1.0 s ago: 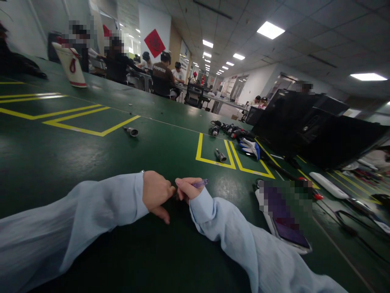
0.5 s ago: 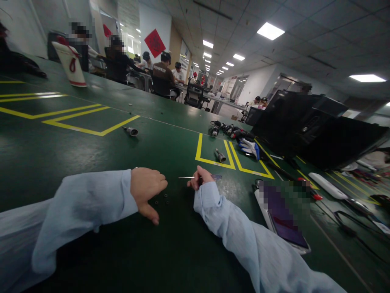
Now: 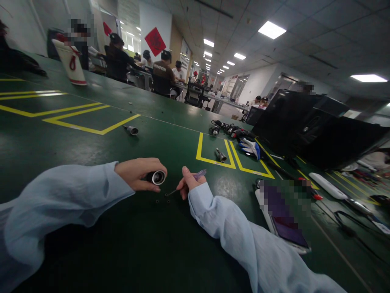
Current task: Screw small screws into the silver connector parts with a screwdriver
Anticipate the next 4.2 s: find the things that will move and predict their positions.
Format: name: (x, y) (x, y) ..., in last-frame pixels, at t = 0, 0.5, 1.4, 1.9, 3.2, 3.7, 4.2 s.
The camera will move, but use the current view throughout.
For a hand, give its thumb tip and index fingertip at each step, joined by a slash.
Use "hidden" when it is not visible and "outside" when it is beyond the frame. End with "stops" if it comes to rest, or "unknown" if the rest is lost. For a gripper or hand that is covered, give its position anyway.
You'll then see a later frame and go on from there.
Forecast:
purple-handled screwdriver: (190, 181) (186, 183) (184, 194) (188, 193) (188, 180) (190, 190) (186, 193)
left hand: (159, 189)/(164, 180) (161, 184)/(169, 171) (164, 177)/(168, 168) (163, 175)/(167, 168) (161, 174)/(168, 167) (163, 177)/(167, 168) (166, 175)/(168, 171)
right hand: (182, 165)/(179, 188) (171, 171)/(173, 195) (171, 183)/(165, 197) (174, 181)/(169, 199) (172, 172)/(174, 193) (178, 178)/(173, 196) (171, 182)/(169, 196)

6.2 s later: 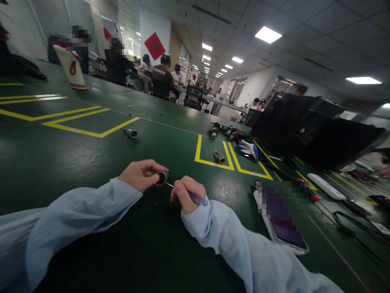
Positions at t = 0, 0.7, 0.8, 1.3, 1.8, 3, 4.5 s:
purple-handled screwdriver: (190, 195) (187, 188) (186, 190) (187, 193) (180, 196) (182, 197) (179, 201)
right hand: (175, 182)/(171, 204) (167, 183)/(175, 205) (169, 179)/(173, 203) (173, 181)/(168, 196) (165, 188)/(162, 198) (165, 191)/(163, 201) (164, 192)/(162, 201)

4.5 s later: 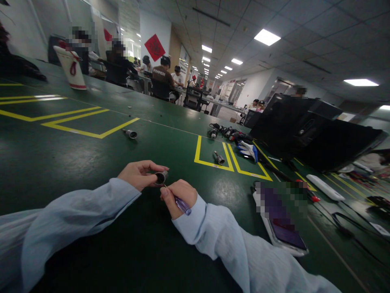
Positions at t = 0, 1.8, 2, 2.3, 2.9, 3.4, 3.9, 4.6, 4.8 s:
purple-handled screwdriver: (179, 202) hidden (153, 245) (158, 218) (158, 214) (156, 218) (190, 191) (184, 188) (189, 183)
silver connector part: (160, 177) (107, 141) (108, 141) (101, 144) (101, 144) (101, 144) (162, 175) (165, 178) (165, 178)
left hand: (164, 178)/(163, 172) (118, 144)/(114, 140) (113, 145)/(110, 140) (145, 151)/(151, 148) (163, 174)/(171, 173) (99, 146)/(111, 143) (168, 178)/(165, 178) (173, 181)/(169, 181) (174, 182)/(168, 181)

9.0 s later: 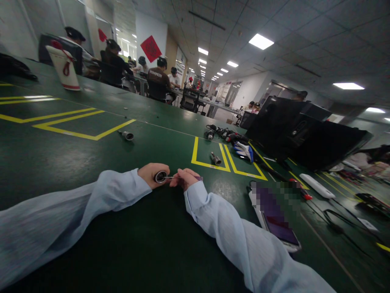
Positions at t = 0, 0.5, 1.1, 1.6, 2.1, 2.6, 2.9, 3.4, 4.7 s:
right hand: (178, 170)/(177, 178) (174, 171)/(174, 180) (178, 168)/(175, 177) (177, 168)/(175, 177) (180, 167)/(177, 175) (177, 170)/(175, 182) (175, 171)/(175, 180) (178, 169)/(176, 178) (163, 180)/(170, 173)

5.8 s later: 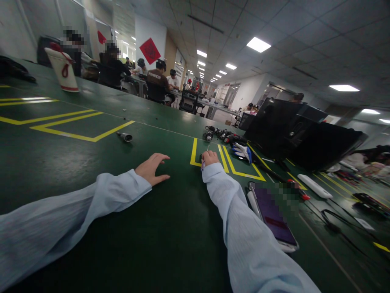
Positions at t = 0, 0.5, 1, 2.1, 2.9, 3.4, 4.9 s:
purple-handled screwdriver: (207, 153) (192, 166) (158, 192) (172, 180) (166, 202) (166, 203) (182, 188)
silver connector part: (202, 157) (201, 157) (201, 157) (158, 192) (147, 210) (149, 200) (153, 192)
left hand: (169, 175)/(169, 160) (170, 180)/(173, 174) (167, 208)/(175, 202) (162, 196)/(161, 195) (149, 214)/(159, 207) (152, 209)/(155, 208) (151, 199)/(165, 192)
right hand: (205, 158)/(202, 158) (187, 162)/(188, 162) (141, 186)/(138, 184) (164, 186)/(164, 182) (149, 211)/(160, 205) (152, 213)/(160, 206) (168, 184)/(167, 201)

